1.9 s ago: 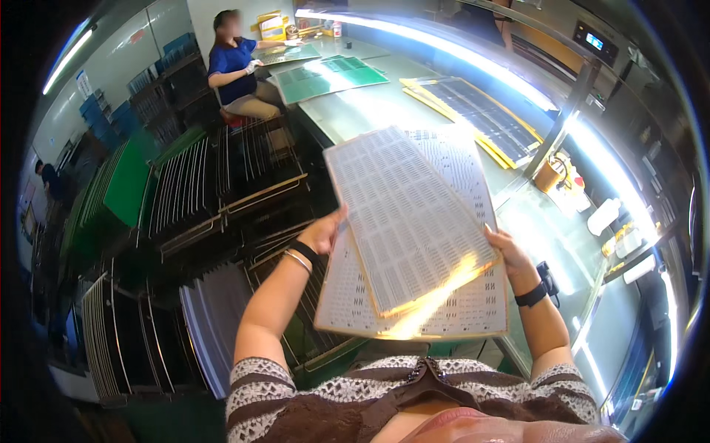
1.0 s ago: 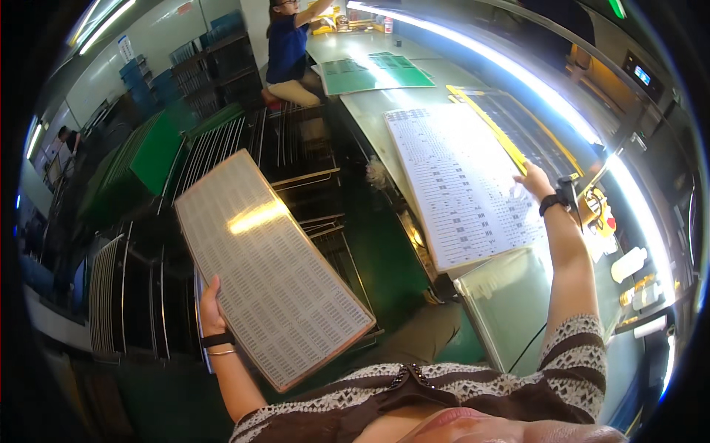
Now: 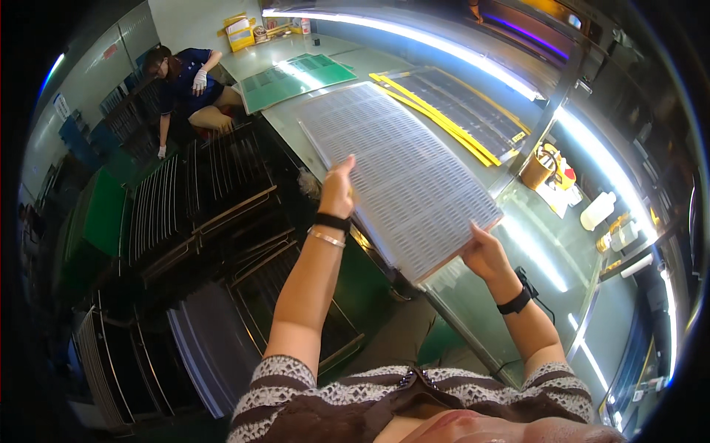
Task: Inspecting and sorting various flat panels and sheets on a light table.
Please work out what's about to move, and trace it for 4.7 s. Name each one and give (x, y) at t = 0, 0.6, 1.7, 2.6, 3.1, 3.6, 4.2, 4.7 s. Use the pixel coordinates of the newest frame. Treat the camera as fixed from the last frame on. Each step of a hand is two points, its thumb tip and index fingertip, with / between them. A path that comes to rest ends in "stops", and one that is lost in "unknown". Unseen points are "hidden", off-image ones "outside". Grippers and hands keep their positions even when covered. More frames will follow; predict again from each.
gray panel with dense slot pattern: (405, 183) (459, 103) hidden hidden hidden (455, 118) stops
white copper-edged panel: hidden (182, 360) (177, 361) (182, 345) (113, 332) (248, 238) (372, 246) (396, 219)
left hand: (352, 154)/(359, 151) (288, 376)/(292, 375) (204, 392)/(202, 394) (195, 375)/(196, 375) (111, 399)/(111, 400) (176, 308)/(184, 300) (245, 234)/(264, 233) (267, 206)/(278, 218)
right hand: (474, 223)/(462, 211) (508, 133)/(502, 133) (523, 326)/(517, 317) (541, 324)/(539, 313) (433, 355)/(427, 346) (347, 250)/(340, 242) (462, 260)/(440, 251) (439, 327)/(421, 321)

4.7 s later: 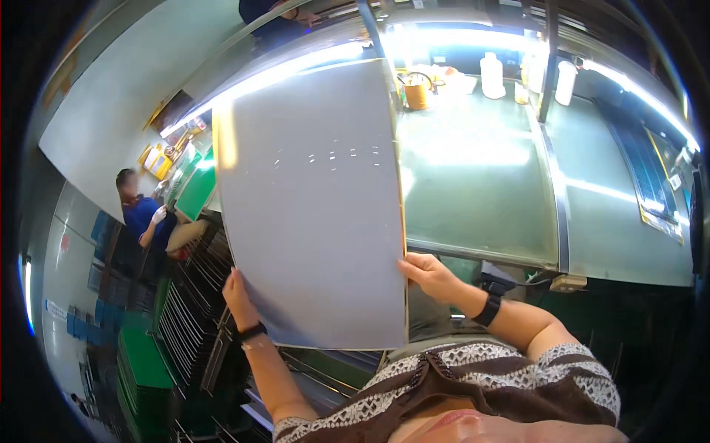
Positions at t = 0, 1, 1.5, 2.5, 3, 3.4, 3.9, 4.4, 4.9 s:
white copper-edged panel: hidden (318, 178) (301, 185) (294, 189) (295, 194) (295, 198) (292, 201) (292, 202) (291, 189)
white copper-edged panel: (313, 210) (488, 212) (462, 212) stops
clear film with black printed pattern: hidden (317, 178) (300, 185) (291, 189) (290, 195) (289, 200) (285, 202) (260, 174) (240, 171)
left hand: (236, 264)/(250, 268) (331, 227)/(338, 247) (282, 243)/(290, 237) (296, 251)/(304, 242) (287, 261)/(319, 248) (297, 251)/(311, 243) (296, 257)/(313, 241) (276, 240)/(282, 238) (298, 203)/(278, 195)
right hand: (402, 262)/(390, 268) (486, 261)/(478, 275) (487, 258)/(478, 272) (301, 266)/(306, 242) (323, 265)/(319, 242) (331, 265)/(321, 243) (323, 262)/(318, 244) (269, 157)/(270, 160) (259, 151)/(261, 150)

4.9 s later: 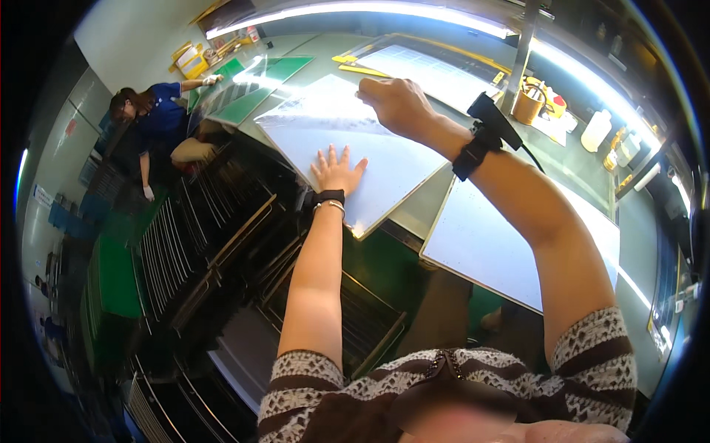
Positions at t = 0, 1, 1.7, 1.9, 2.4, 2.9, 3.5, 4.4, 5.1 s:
white copper-edged panel: (349, 150) (349, 150) (349, 150) (349, 150) (349, 150) (349, 150) (349, 150) (349, 150) (365, 143)
clear film with black printed pattern: (327, 102) (564, 238) (561, 250) (560, 249) (559, 251) (560, 256) (558, 254) (555, 246) (526, 236)
left hand: (366, 162)/(342, 142) (425, 177)/(423, 180) (394, 225)/(393, 225) (393, 224)/(392, 227) (391, 224)/(387, 225) (390, 219)/(387, 221) (387, 221)/(384, 223) (384, 222)/(381, 220) (342, 197)/(346, 203)
right hand: (368, 88)/(368, 88) (594, 308)/(597, 301) (585, 318)/(586, 324) (584, 319)/(586, 325) (584, 318)/(586, 325) (592, 317)/(589, 322) (586, 319)/(585, 324) (587, 308)/(586, 306) (584, 315)/(588, 297)

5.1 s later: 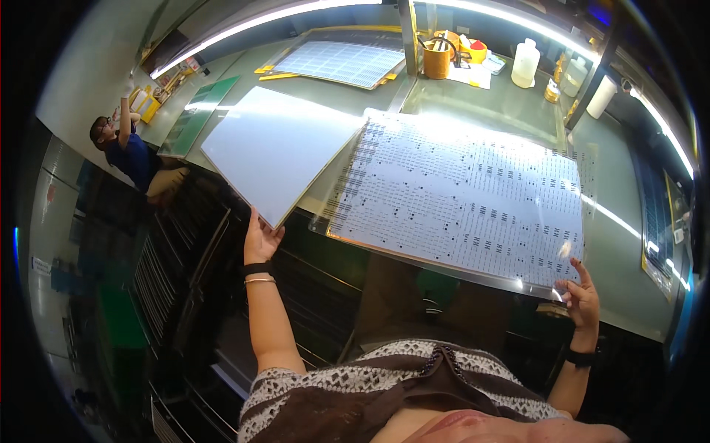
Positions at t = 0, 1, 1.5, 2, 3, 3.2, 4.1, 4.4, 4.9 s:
white copper-edged panel: (277, 146) (237, 161) (257, 173) (277, 159) (274, 207) (275, 210) (199, 405) (258, 414) (259, 395)
clear film with black printed pattern: (466, 202) (433, 116) (338, 79) (304, 75) stops
clear film with black printed pattern: hidden hidden hidden hidden (272, 208) (268, 211) (160, 372) (136, 435) (140, 341)
left hand: (256, 208)/(266, 212) (212, 272)/(215, 259) (222, 292)/(224, 270) (246, 281)/(247, 257) (234, 256)/(248, 234) (218, 265)/(233, 236) outside/(249, 437) outside/(278, 437) (255, 417)/(258, 411)
right hand: (571, 282)/(573, 258) (507, 176)/(506, 153) (372, 103)/(382, 103) (393, 138)/(363, 129) (325, 311)/(317, 294) (311, 281)/(301, 272) unknown

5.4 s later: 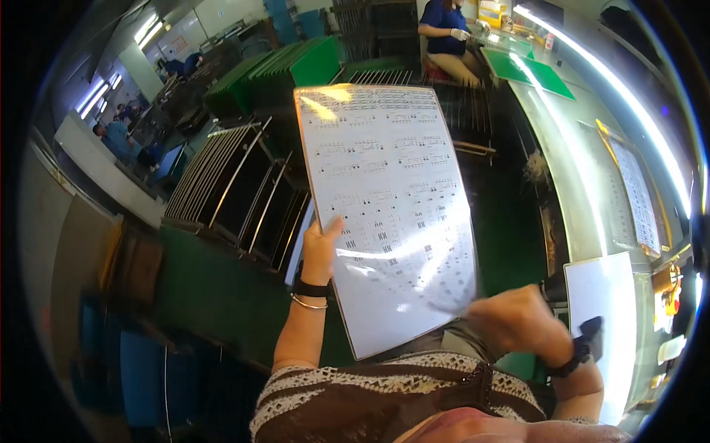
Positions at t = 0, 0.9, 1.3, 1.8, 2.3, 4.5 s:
white copper-edged panel: (388, 216) (430, 196) (430, 198) (350, 200) (283, 222) (334, 197)
clear film with black printed pattern: (390, 216) (445, 219) (450, 230) (513, 195) (521, 174) hidden
left hand: (340, 219)/(342, 213) (401, 242)/(398, 244) (386, 249)/(381, 250) (305, 238)/(299, 233) (233, 243)/(232, 238) (331, 204)/(317, 189)
right hand: (484, 316)/(481, 309) (453, 121)/(459, 121) (469, 128)/(468, 131) (581, 105)/(573, 116) (652, 141)/(644, 146) unknown

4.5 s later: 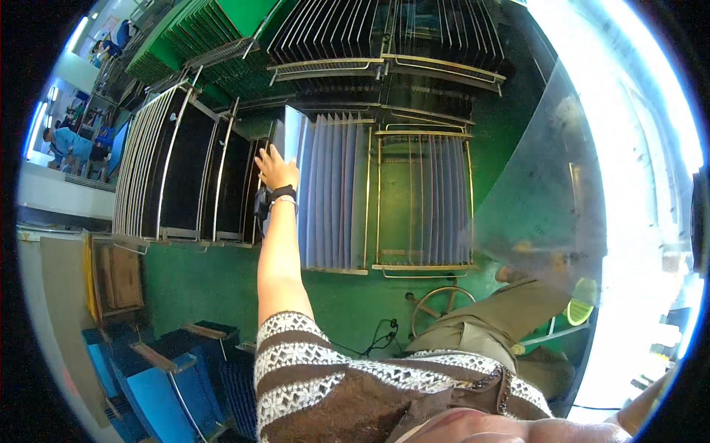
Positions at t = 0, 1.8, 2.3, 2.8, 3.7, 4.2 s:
white copper-edged panel: (293, 155) (277, 183) (282, 188) hidden hidden hidden
left hand: (292, 160)/(270, 145) (257, 191)/(255, 186) (373, 192)/(369, 191) (640, 203)/(655, 206) (562, 269)/(567, 256) (554, 213)/(549, 212)

